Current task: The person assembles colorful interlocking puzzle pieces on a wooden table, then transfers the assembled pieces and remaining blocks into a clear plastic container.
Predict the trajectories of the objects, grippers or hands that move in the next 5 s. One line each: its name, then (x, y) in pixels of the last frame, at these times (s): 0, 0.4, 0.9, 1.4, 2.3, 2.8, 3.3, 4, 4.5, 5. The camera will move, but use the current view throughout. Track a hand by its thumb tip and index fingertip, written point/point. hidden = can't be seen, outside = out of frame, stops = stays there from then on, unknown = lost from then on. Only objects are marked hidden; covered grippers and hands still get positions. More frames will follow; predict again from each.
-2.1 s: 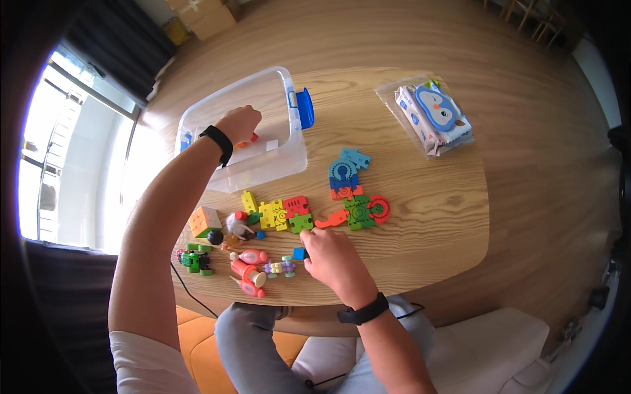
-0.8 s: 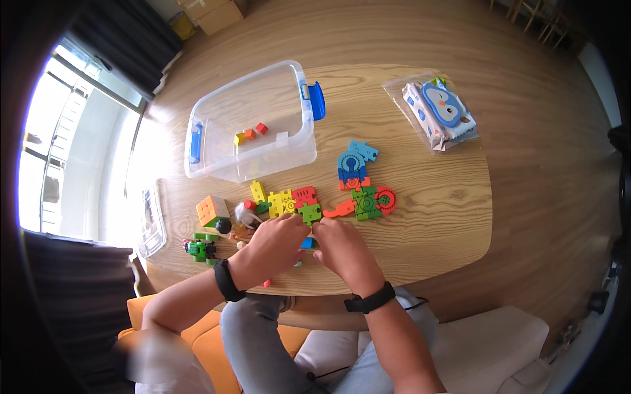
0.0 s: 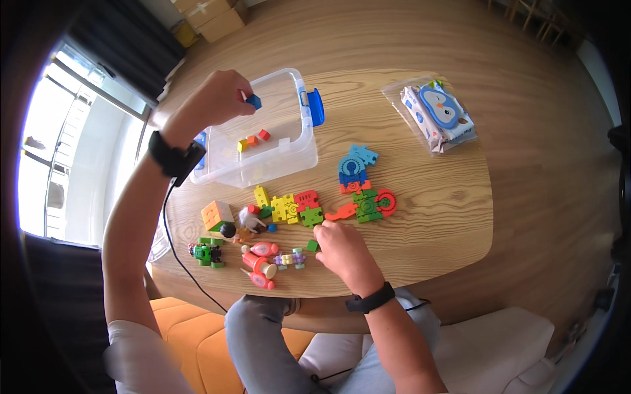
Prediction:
small blue cube: (253, 101) (278, 119) (278, 130) stops
small green cube: (313, 245) (313, 245) (313, 245) (313, 245) (315, 245) (310, 226) (240, 118) (280, 117) (286, 118) (298, 124)
left hand: (251, 112)/(247, 101) (270, 126)/(268, 117) (269, 134)/(268, 128) (267, 132)/(264, 125) (308, 246)/(308, 234) (310, 235)/(315, 225) (291, 237)/(293, 230) (281, 243)/(282, 234) (283, 242)/(283, 235) (285, 240)/(284, 237)
right hand: (317, 253)/(320, 241) (317, 252)/(320, 241) (319, 244)/(319, 240) (319, 241)/(318, 242) (322, 247)/(319, 230) (330, 229)/(329, 214) (261, 115)/(264, 100) (297, 114)/(292, 106) (306, 115)/(296, 108) (320, 122)/(318, 110)

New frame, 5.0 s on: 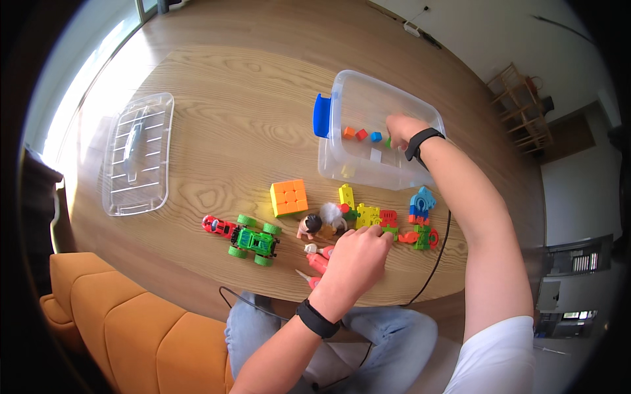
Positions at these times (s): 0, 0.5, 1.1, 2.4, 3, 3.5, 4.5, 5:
red ring puzzle piece: (434, 238) (434, 238) (434, 238) (431, 237) (473, 193) (392, 140) (379, 164) (373, 155)
left hand: (379, 251)/(379, 247) (372, 250)/(372, 247) (366, 239)/(367, 234) (369, 238)/(370, 235) (374, 241)/(374, 238) (381, 242)/(378, 241) (380, 245)/(386, 238) (375, 240)/(375, 233)
right hand: (398, 150)/(395, 137) (399, 143)/(401, 134) (433, 232)/(444, 214) (425, 249)/(431, 224) (465, 204)/(477, 181) (391, 152)/(388, 126) (366, 166)/(382, 134) (478, 146)/(481, 144)

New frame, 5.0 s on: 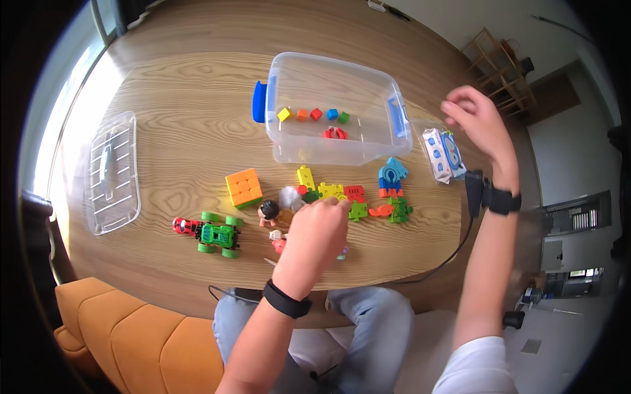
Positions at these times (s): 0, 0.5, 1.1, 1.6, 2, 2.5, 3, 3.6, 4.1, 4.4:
dark green puzzle piece: (402, 209) (402, 209) (404, 210) (405, 211) (423, 201) (361, 109) (347, 128) (339, 131) stops
left hand: (342, 219)/(341, 212) (322, 218)/(321, 211) (317, 215)/(318, 206) (320, 215)/(318, 207) (319, 214)/(319, 205) (329, 217)/(329, 207) (341, 222)/(338, 217) (341, 218)/(337, 215) (331, 216)/(330, 210) (337, 215)/(337, 208)
right hand: (442, 106)/(446, 104) (404, 220)/(411, 197) (406, 219)/(405, 205) (409, 218)/(409, 206) (427, 208)/(428, 197) (373, 115)/(372, 103) (362, 134)/(353, 123) (356, 138)/(348, 126) (434, 125)/(428, 107) (413, 214)/(417, 196)

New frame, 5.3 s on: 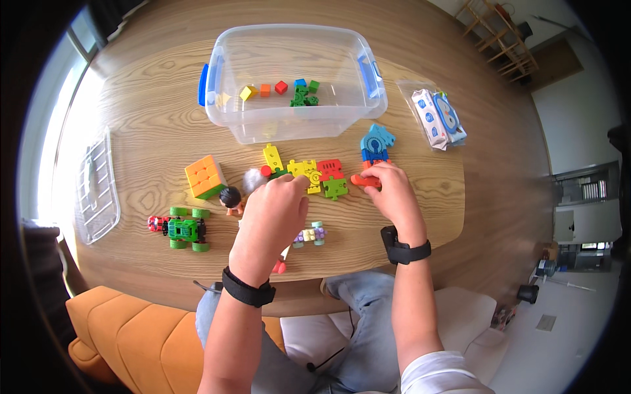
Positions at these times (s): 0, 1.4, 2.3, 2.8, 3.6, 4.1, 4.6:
curved orange puzzle piece: (366, 180) (306, 85) (303, 93) stops
light green puzzle piece: (382, 185) (382, 185) (382, 185) (379, 184) (382, 176) (389, 156) (423, 62)
right hand: (367, 187)/(364, 175) (319, 93)/(320, 81) (415, 69)/(415, 69) (373, 183)/(394, 177) (372, 188)/(387, 177) (382, 167)/(396, 151) (412, 73)/(433, 49)

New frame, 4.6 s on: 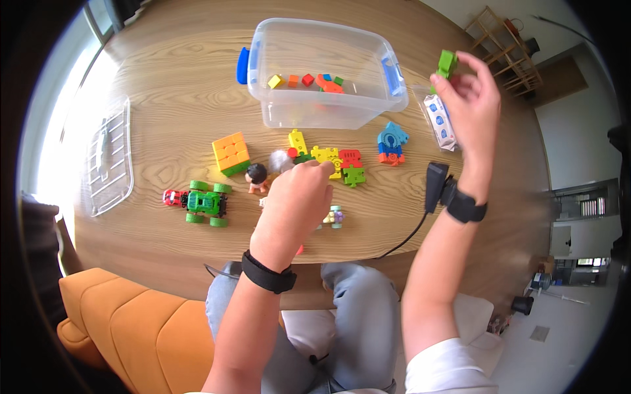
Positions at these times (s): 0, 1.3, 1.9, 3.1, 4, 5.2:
light green puzzle piece: (446, 66) hidden (348, 98) stops
left hand: (326, 184)/(325, 176) (316, 187)/(311, 181) (317, 182)/(313, 174) (307, 173)/(307, 162) (306, 175)/(305, 164) (304, 174)/(302, 166)
right hand: (433, 76)/(450, 58) (367, 93)/(365, 92) (363, 105)/(349, 102) (390, 155)/(409, 148) (405, 148)/(404, 137) (405, 145)/(407, 138)

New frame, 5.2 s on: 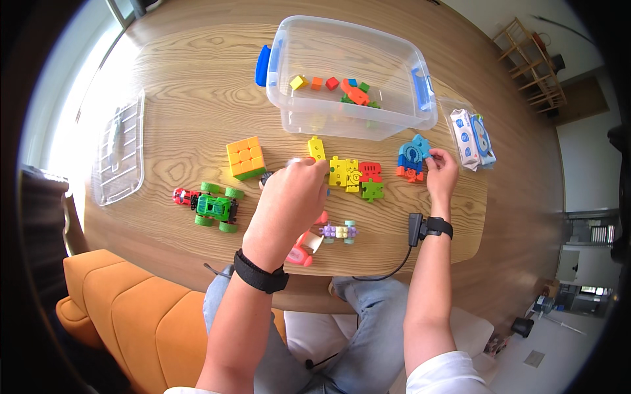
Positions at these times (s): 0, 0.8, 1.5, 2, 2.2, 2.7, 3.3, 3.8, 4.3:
light blue puzzle piece: (422, 145) (409, 56) (332, 93) (319, 97) (311, 99) stops
notched orange puzzle piece: (410, 174) (410, 174) (410, 174) (410, 174) (410, 174) (410, 174) (409, 174) (412, 173) (437, 167)
left hand: (321, 185)/(319, 175) (342, 201)/(342, 198) (342, 212)/(347, 202) (334, 207)/(338, 197) (333, 205)/(337, 197) (344, 205)/(345, 199) (347, 205)/(346, 195) (339, 201)/(340, 192) (340, 199)/(341, 189)
right hand: (427, 158)/(430, 151) (435, 75)/(433, 64) (344, 99)/(344, 88) (343, 107)/(338, 90) (342, 102)/(338, 89) (480, 123)/(483, 117) (397, 175)/(431, 159) (399, 170)/(433, 155) (421, 162)/(447, 153)

